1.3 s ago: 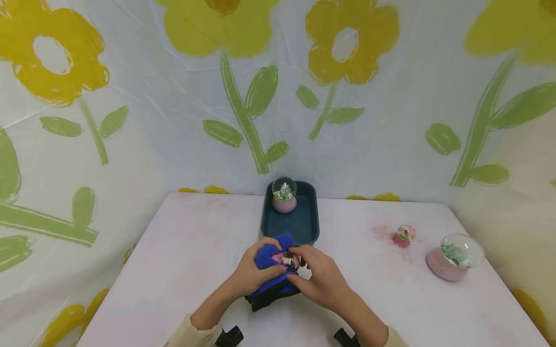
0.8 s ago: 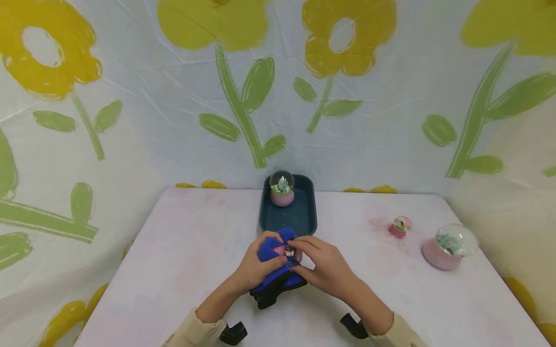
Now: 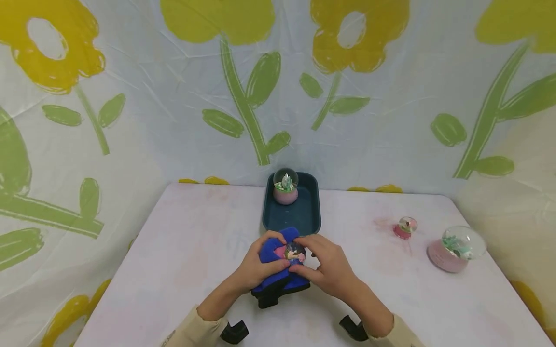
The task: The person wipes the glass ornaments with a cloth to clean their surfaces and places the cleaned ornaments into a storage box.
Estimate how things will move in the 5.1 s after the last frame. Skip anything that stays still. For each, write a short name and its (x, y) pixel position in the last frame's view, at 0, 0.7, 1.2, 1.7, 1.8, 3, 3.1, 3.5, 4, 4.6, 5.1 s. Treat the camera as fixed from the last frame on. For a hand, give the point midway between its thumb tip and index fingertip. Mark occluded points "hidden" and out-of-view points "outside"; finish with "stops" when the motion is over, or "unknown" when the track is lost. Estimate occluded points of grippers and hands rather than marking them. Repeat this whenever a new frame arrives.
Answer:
blue and black cloth: (279, 267) (280, 270) (273, 271) (271, 274) (272, 276) (277, 267) (277, 268) (273, 273) (277, 277) stops
right hand: (301, 256) (302, 257) (295, 256) (292, 256) (293, 259) (301, 255) (301, 256) (298, 260) (299, 261) (302, 267) (299, 267)

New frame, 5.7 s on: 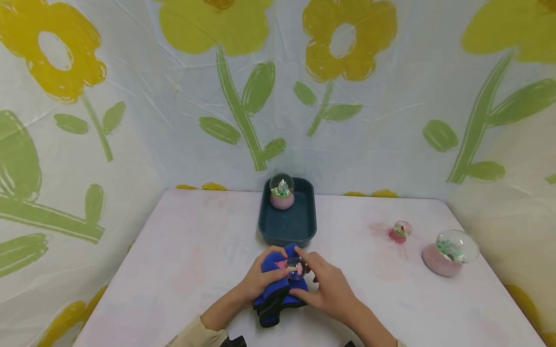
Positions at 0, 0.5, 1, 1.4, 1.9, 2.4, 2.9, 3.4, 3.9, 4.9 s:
blue and black cloth: (278, 285) (275, 280) (274, 277) (274, 276) (273, 276) (268, 272) (269, 272) (269, 275) (266, 276) (266, 280)
small pink-based snow globe: (292, 267) (288, 265) (286, 261) (286, 260) (287, 260) (299, 252) (306, 222) (305, 195) (303, 191) (300, 197)
left hand: (296, 263) (291, 260) (291, 260) (292, 259) (291, 259) (283, 255) (285, 256) (286, 257) (284, 259) (287, 262)
right hand: (300, 270) (297, 266) (296, 264) (296, 264) (298, 264) (311, 251) (315, 218) (316, 189) (314, 186) (312, 192)

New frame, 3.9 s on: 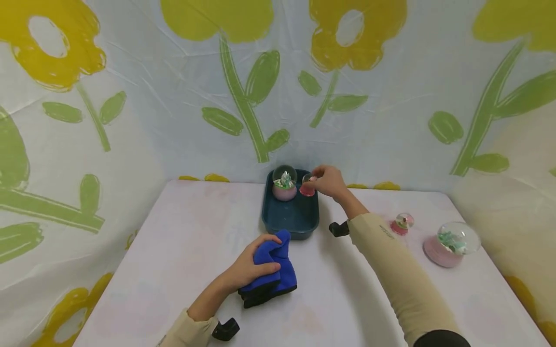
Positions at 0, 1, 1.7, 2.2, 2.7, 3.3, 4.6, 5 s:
small pink-based snow globe: (308, 185) (304, 191) (303, 194) stops
left hand: (289, 252) (292, 255) (292, 255) (293, 258) (294, 258) (296, 258) stops
right hand: (317, 179) (315, 185) (312, 188) (310, 189) (310, 189) (311, 189) (390, 190) (414, 206)

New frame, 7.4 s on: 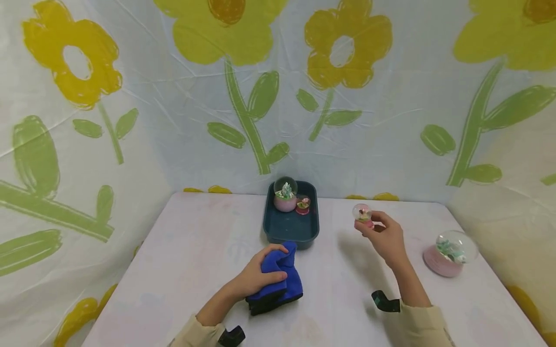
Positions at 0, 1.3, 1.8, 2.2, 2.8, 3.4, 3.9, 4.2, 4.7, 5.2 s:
blue and black cloth: (277, 280) (282, 252) (281, 252) (281, 253) (284, 253) (283, 258) (281, 257) (279, 256) (283, 260) (278, 262)
small pink-based snow globe: (363, 217) (299, 240) (291, 241) (293, 241) (295, 241) (295, 244) (293, 244) (292, 246) (295, 248) (290, 251)
left hand: (295, 261) (299, 232) (297, 232) (299, 235) (300, 234) (300, 238) (298, 238) (297, 238) (300, 242) (295, 244)
right hand: (369, 219) (311, 243) (306, 244) (307, 242) (309, 244) (309, 246) (306, 247) (306, 249) (309, 251) (305, 255)

